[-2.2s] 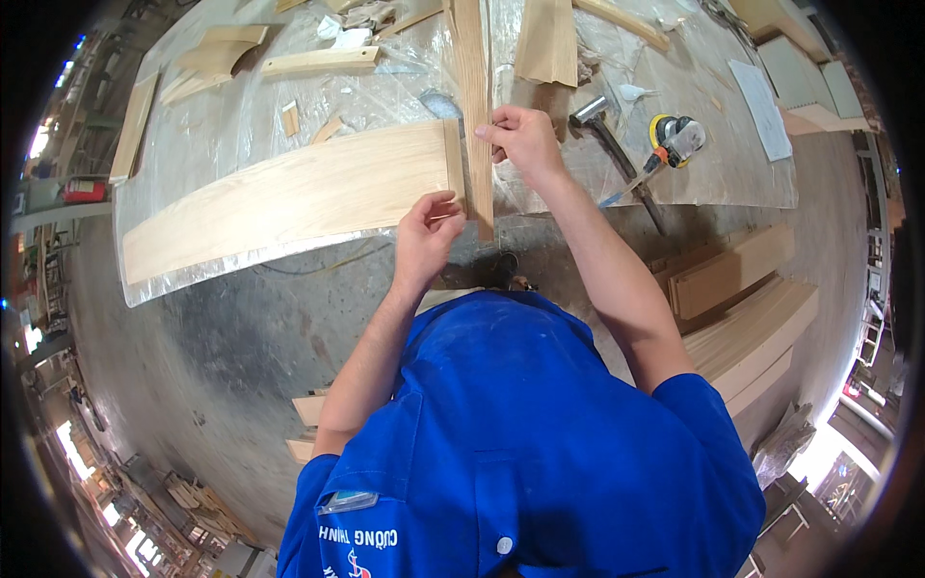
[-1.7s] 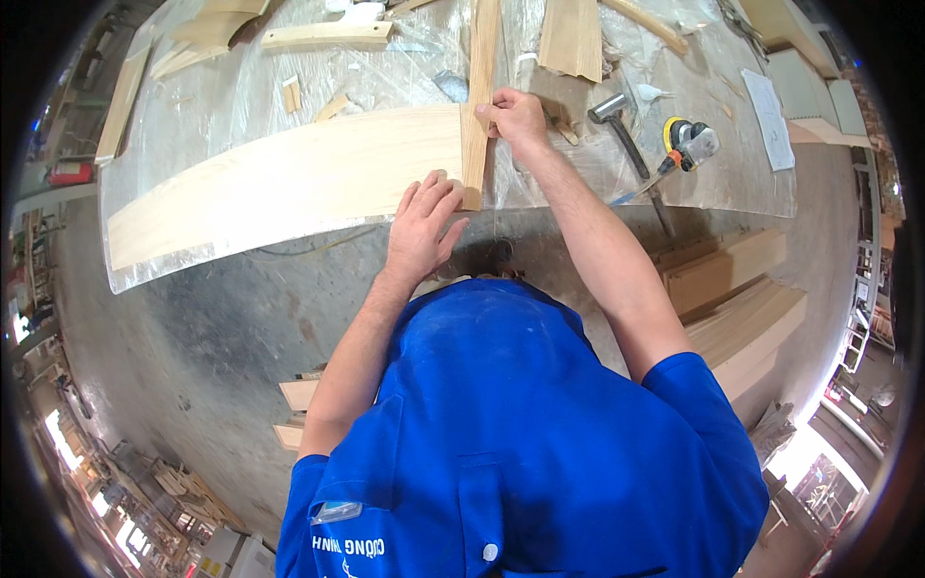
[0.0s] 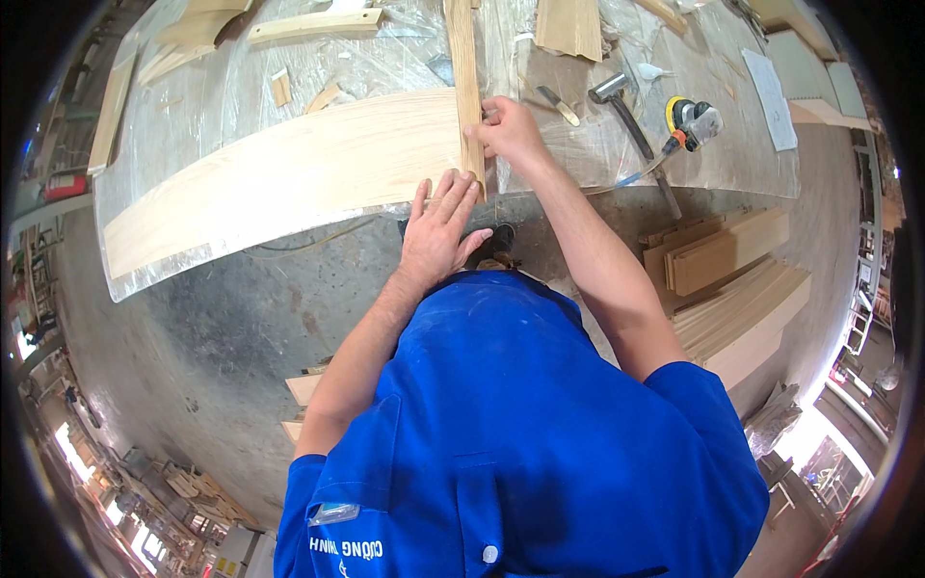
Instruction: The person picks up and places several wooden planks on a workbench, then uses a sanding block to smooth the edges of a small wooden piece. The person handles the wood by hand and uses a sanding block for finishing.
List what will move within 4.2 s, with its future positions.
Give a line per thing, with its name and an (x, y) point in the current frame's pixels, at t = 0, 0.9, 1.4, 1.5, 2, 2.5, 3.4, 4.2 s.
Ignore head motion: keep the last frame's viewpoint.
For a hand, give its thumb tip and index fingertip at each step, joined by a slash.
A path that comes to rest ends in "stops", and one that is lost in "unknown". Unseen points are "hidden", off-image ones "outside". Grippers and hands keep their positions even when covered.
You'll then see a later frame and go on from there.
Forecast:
left hand: (486, 234)/(474, 186) (475, 222)/(473, 184) (474, 222)/(472, 183) (474, 223)/(473, 184) (473, 231)/(473, 189) (473, 239)/(475, 197) (476, 230)/(476, 196) (454, 228)/(472, 191)
right hand: (468, 128)/(478, 109) (470, 144)/(482, 130) stops

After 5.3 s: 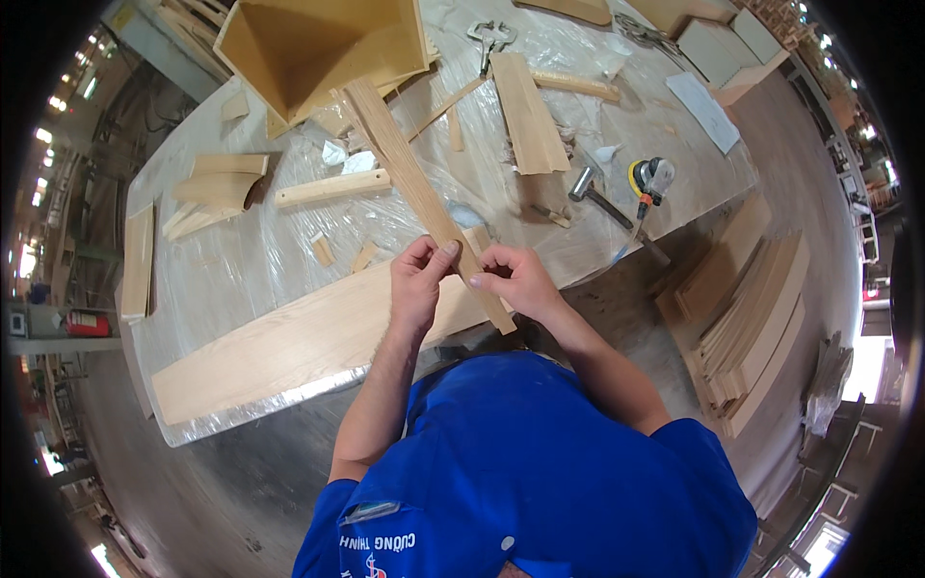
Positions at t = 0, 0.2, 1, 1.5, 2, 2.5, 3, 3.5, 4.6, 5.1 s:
narrow wood veneer strip: (421, 199) (395, 201) (439, 127) (399, 124) (430, 133) stops
wide wood veneer sheet: (528, 113) (528, 113) (528, 113) (513, 124) (504, 149) (445, 175) (427, 178) (436, 207) (420, 234) (424, 251)
left hand: (449, 244)/(455, 253) (426, 243)/(430, 253) (464, 191)/(465, 196) (404, 174)/(399, 180) (534, 208)/(535, 148) (484, 244)/(491, 217) (336, 150)/(328, 131) (272, 191)/(297, 129) (429, 200)/(429, 188) (463, 199)/(451, 195)
right hand: (475, 279)/(477, 275) (453, 272)/(456, 270) (472, 183)/(466, 177) (567, 150)/(567, 155) (587, 175)/(580, 176) (513, 224)/(504, 229) (527, 139)/(522, 113) (448, 154)/(445, 141) (463, 132)/(444, 101) (411, 159)/(395, 129)

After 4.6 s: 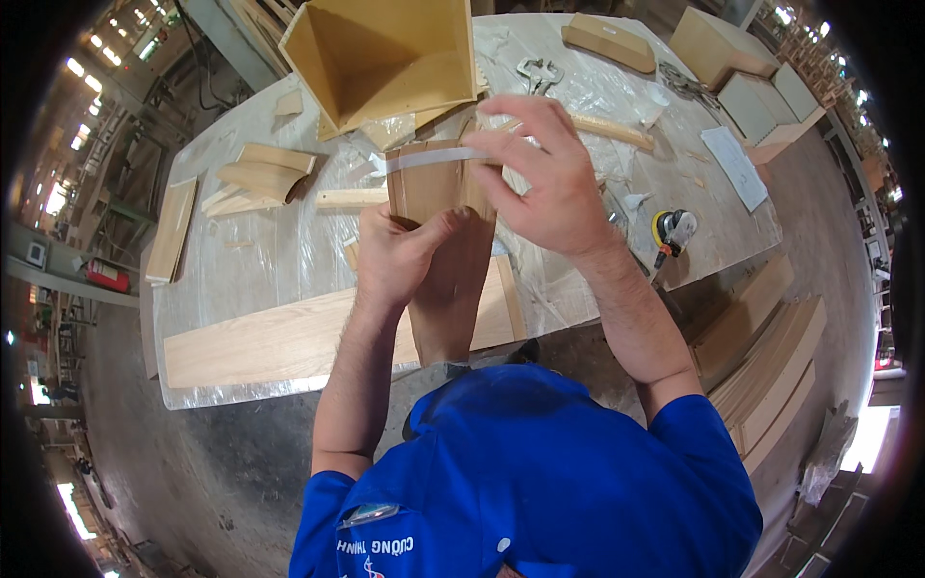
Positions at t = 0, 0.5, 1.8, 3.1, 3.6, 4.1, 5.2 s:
wide wood veneer sheet: (448, 253) (449, 272) (434, 264) (437, 238) (478, 186) (464, 175) (474, 192)
left hand: (458, 214)/(459, 205) (486, 218)/(477, 214) (441, 186)/(449, 186) (403, 157)/(417, 151) (370, 192)/(399, 182) (472, 232)/(467, 205) (492, 264)/(479, 230)
right hand: (492, 162)/(479, 135) (448, 177)/(438, 152) (485, 159)/(481, 146) (470, 207)/(472, 202) (533, 187)/(530, 173) (532, 223)/(524, 208) (499, 262)/(492, 255)

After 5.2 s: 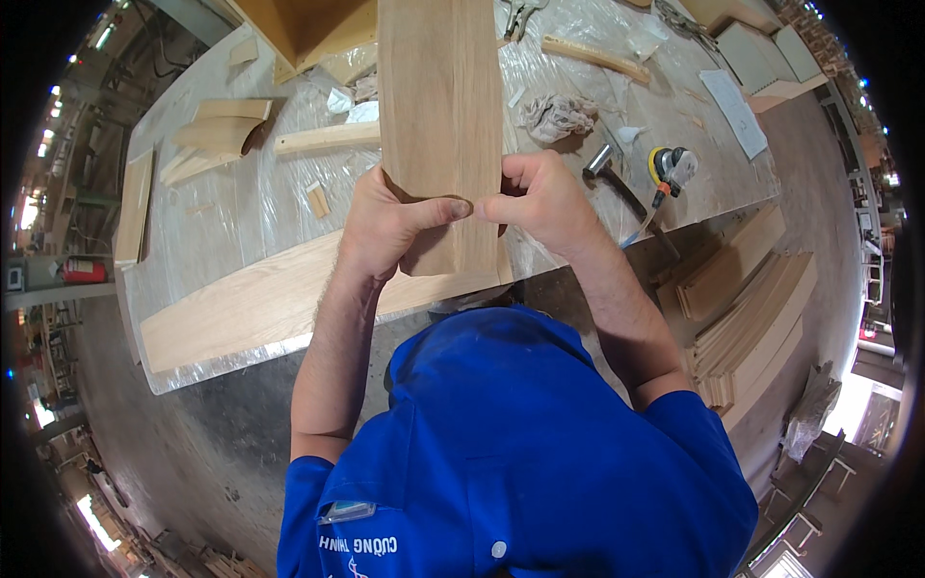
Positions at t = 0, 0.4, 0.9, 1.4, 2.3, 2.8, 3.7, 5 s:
wide wood veneer sheet: (442, 116) (446, 121) (446, 121) (445, 112) (452, 127) (447, 126) (444, 115) (449, 153)
left hand: (471, 210)/(452, 167) (470, 214)/(454, 178) (467, 217)/(451, 180) (456, 209)/(442, 180) (469, 228)/(454, 179) (464, 232)/(449, 177) (452, 213)/(449, 177) (408, 160)/(456, 99)
right hand: (481, 207)/(471, 198) (478, 211)/(472, 201) (472, 207)/(467, 198) (462, 203)/(462, 194) (484, 158)/(474, 147) (486, 145)/(478, 135) (482, 133)/(471, 130) (471, 163)/(482, 147)

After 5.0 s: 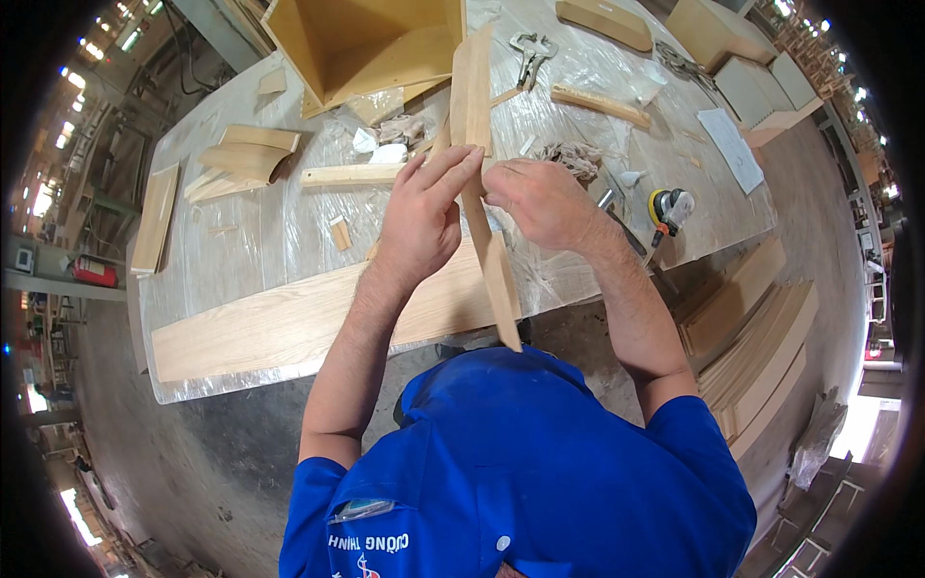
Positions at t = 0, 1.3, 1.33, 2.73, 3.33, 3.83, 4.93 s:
wide wood veneer sheet: (474, 195) (473, 217) (481, 206) (454, 244) (465, 231) (461, 180) (467, 240)
left hand: (440, 199)/(482, 151) (470, 205)/(486, 152) (469, 202)/(487, 148) (451, 238)/(442, 240) (449, 220)/(448, 218) (438, 203)/(438, 191) (449, 221)/(466, 217)
right hand: (492, 205)/(501, 191) (507, 186)/(509, 179) (510, 185)/(510, 178) (465, 225)/(468, 223) (473, 215)/(476, 213) (456, 230)/(452, 206) (497, 228)/(493, 220)

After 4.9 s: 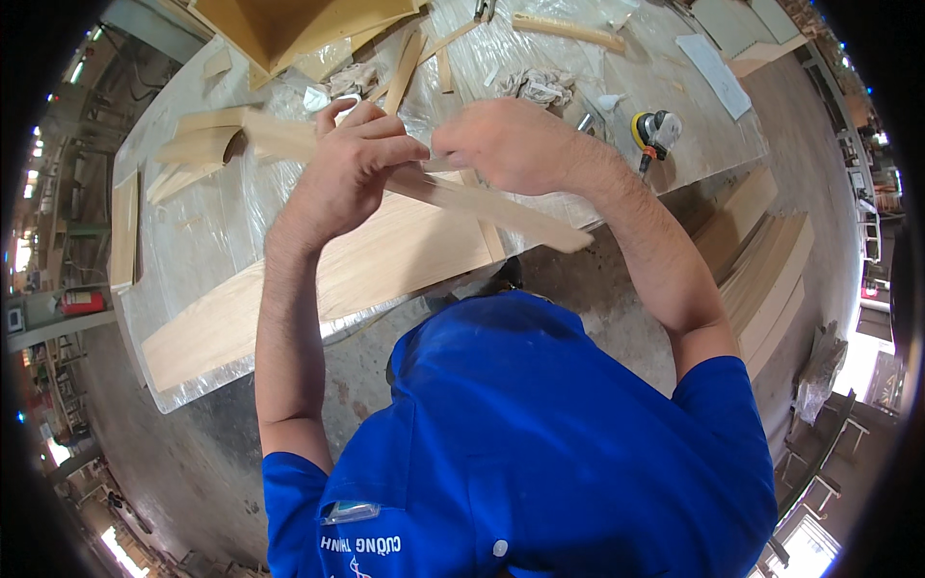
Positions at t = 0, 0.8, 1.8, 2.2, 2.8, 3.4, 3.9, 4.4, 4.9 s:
wide wood veneer sheet: (419, 182) (463, 221) (413, 141) (424, 176) (461, 193) (421, 44) (364, 130) (275, 183) (302, 221)
left hand: (396, 162)/(414, 155) (421, 190)/(428, 177) (391, 128)/(402, 119) (399, 159)/(418, 144) (425, 170)/(431, 159) (440, 156)/(427, 144) (357, 225)/(323, 199) (268, 269)/(256, 257) (261, 295)/(268, 292)
right hand: (454, 162)/(449, 154) (480, 177)/(471, 168) (431, 108)/(427, 102) (447, 144)/(448, 140) (460, 156)/(458, 152) (466, 93)/(461, 86) (338, 202)/(334, 195) (262, 254)/(261, 247) (336, 131)/(330, 120)

